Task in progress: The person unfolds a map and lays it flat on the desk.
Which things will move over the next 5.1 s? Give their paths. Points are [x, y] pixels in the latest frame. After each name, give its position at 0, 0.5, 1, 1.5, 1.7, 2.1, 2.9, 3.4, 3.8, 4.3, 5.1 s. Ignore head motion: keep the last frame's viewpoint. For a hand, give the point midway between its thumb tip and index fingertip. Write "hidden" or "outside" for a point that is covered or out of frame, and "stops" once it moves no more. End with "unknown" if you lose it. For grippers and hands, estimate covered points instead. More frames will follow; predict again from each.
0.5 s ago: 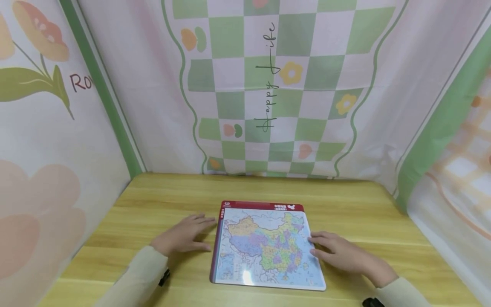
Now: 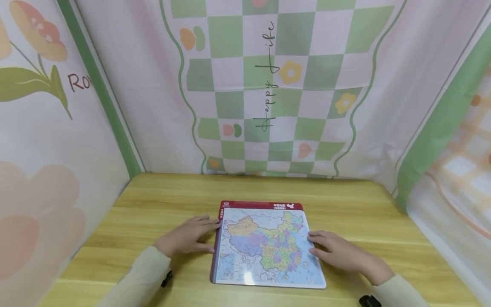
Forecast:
red-edged tri-fold map: [266, 243] [266, 240] [265, 238] [264, 236] stops
left hand: [228, 237] [229, 240] [233, 245] [235, 250] [237, 251] [239, 253] [231, 238] [228, 231] [228, 231] [227, 235] [227, 242]
right hand: [318, 244] [316, 237] [312, 226] [306, 218] [304, 214] [300, 210] [314, 226] [324, 233] [324, 229] [320, 223] [320, 217]

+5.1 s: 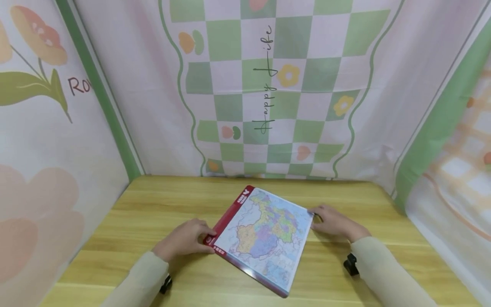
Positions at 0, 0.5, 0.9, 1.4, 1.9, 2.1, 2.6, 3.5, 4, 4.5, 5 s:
left hand: [226, 244] [228, 253] [229, 244] [233, 221] [235, 222] [234, 223] [234, 227] [234, 231] [234, 224] [230, 220] [231, 217]

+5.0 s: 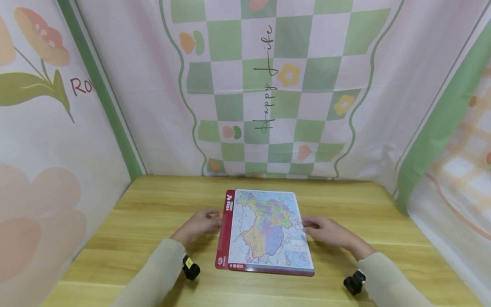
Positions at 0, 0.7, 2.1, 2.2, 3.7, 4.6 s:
red-edged tri-fold map: [264, 231] [264, 231] [265, 228] [264, 229] [270, 221] [273, 222]
left hand: [231, 216] [232, 215] [233, 221] [233, 221] [224, 220] [213, 216]
right hand: [312, 223] [311, 222] [310, 214] [311, 213] [329, 201] [345, 200]

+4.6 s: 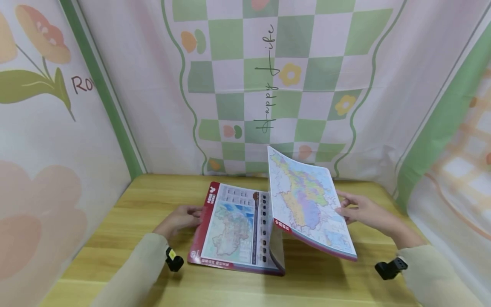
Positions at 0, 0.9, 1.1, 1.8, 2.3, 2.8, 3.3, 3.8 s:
left hand: [213, 215] [195, 213] [191, 213] [181, 213] [172, 211] [166, 211] stops
right hand: [345, 199] [361, 204] [364, 205] [372, 209] [380, 213] [383, 217] [389, 220] [385, 228]

